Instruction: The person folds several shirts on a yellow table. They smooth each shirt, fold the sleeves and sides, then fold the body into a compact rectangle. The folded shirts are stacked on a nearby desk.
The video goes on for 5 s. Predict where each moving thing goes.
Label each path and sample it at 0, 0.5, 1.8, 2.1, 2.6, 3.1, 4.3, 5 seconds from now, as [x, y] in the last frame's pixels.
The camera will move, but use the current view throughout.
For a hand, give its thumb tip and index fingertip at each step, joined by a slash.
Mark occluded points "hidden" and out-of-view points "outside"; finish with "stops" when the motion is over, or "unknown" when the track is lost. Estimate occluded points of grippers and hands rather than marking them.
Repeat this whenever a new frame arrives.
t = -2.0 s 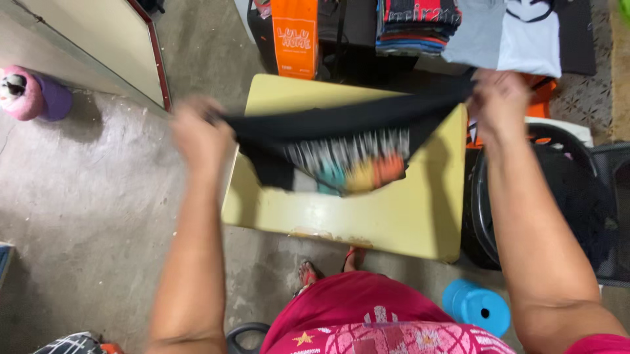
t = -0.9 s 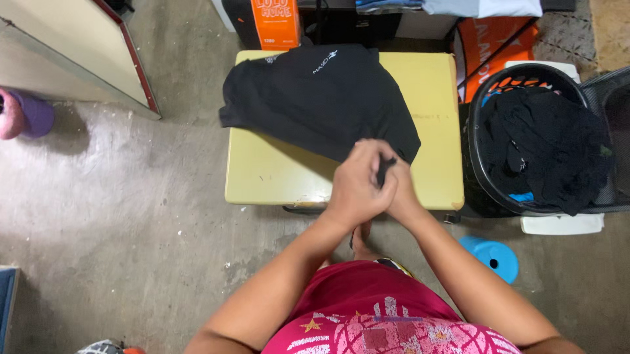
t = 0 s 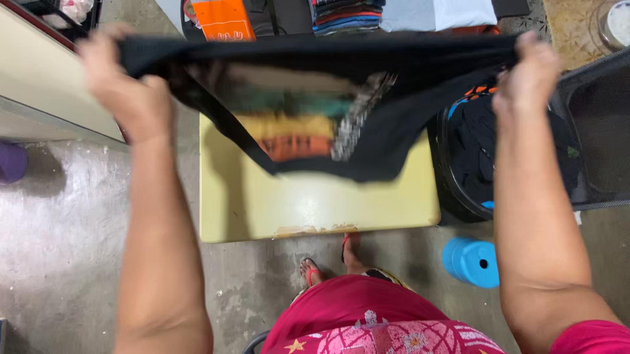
black T-shirt with palm tree print: [330, 103] [320, 129] [316, 156] [312, 162] [312, 155] [313, 167] [322, 171] [314, 149]
left hand: [142, 88]/[134, 47] [217, 209]/[230, 189] [284, 160]/[267, 144] [337, 160]/[326, 140] [306, 141]/[289, 123] [205, 156]/[196, 163] [214, 142]/[203, 146] [172, 118]/[174, 130]
right hand: [524, 42]/[526, 57] [473, 150]/[465, 156] [386, 147]/[391, 126] [352, 164]/[341, 147] [329, 143]/[320, 125] [301, 145]/[296, 122] [425, 119]/[444, 108] [466, 89]/[466, 85]

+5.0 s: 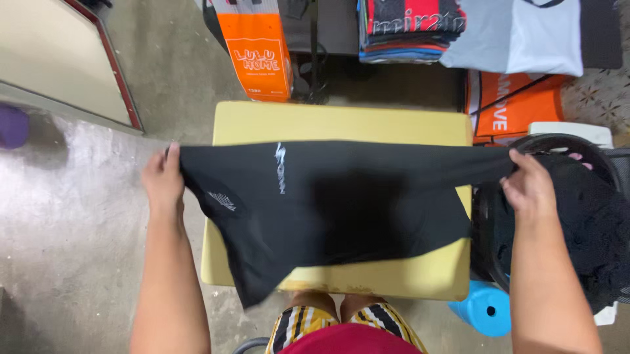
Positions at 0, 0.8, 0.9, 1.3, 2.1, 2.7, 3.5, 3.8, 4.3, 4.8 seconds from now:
black T-shirt with palm tree print: [335, 202] [356, 161] [355, 164] [350, 175] [353, 178] [345, 187] [328, 199] [323, 198] [332, 200] [346, 194]
left hand: [174, 146]/[176, 159] [218, 207]/[209, 198] [223, 215]/[214, 206] [217, 230]/[208, 216] [316, 208]/[315, 203] [269, 234]/[249, 219] [265, 236]/[265, 224] [218, 230]/[253, 226] [239, 225]/[230, 213] [264, 196]/[250, 172]
right hand: [515, 155]/[516, 150] [494, 215]/[510, 206] [485, 222]/[500, 213] [482, 239]/[493, 226] [479, 219]/[480, 217] [481, 226]/[490, 210] [274, 196]/[279, 187] [267, 255]/[254, 251] [271, 254]/[260, 236] [333, 216]/[338, 187]

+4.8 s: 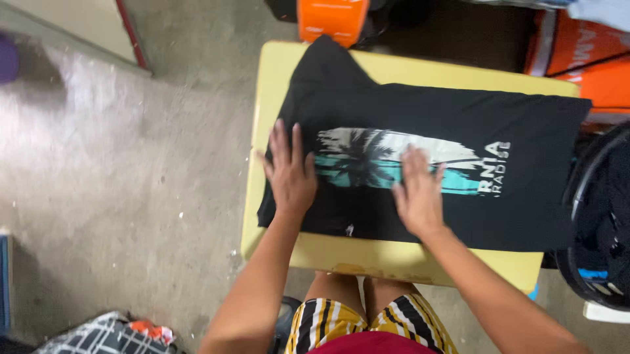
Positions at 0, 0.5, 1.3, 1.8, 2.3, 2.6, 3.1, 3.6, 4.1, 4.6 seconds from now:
black T-shirt with palm tree print: [413, 162] [419, 158] [413, 155] [422, 149] [410, 155] [406, 158] [400, 158] [402, 157] [406, 162] [410, 164]
left hand: [313, 158]/[299, 129] [360, 110]/[351, 77] [437, 89]/[444, 60] [375, 127]/[367, 95] [300, 60]/[276, 55] [319, 86]/[293, 67] [323, 110]/[289, 89] [326, 104]/[287, 89] [317, 89]/[287, 65] [328, 95]/[330, 83]
right hand: [391, 186]/[401, 153] [518, 137]/[543, 109] [558, 106]/[564, 108] [477, 131]/[486, 102] [501, 100]/[500, 70] [370, 64]/[365, 64] [315, 91]/[317, 82] [337, 2]/outside [348, 89]/[338, 55] [347, 103]/[347, 86]

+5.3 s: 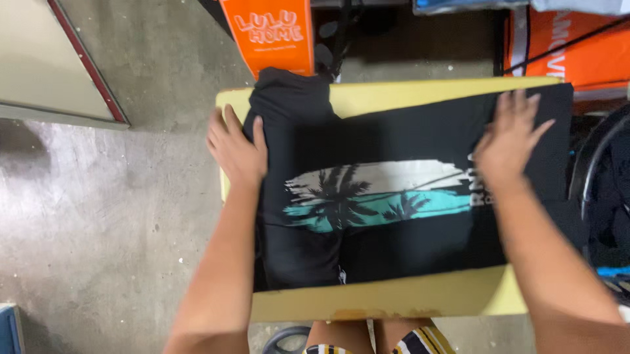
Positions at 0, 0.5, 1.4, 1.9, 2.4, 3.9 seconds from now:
black T-shirt with palm tree print: [399, 192] [382, 185] [382, 214] [379, 212] [376, 209] [407, 222]
left hand: [258, 121]/[228, 106] [225, 108]/[207, 106] [241, 255]/[226, 252] [229, 222]/[215, 223] [210, 176]/[207, 184] [270, 243]/[270, 237]
right hand: [485, 127]/[500, 93] [529, 125]/[534, 105] [543, 214]/[541, 206] [523, 207]/[514, 197] [394, 178]/[394, 171] [335, 234]/[329, 207]

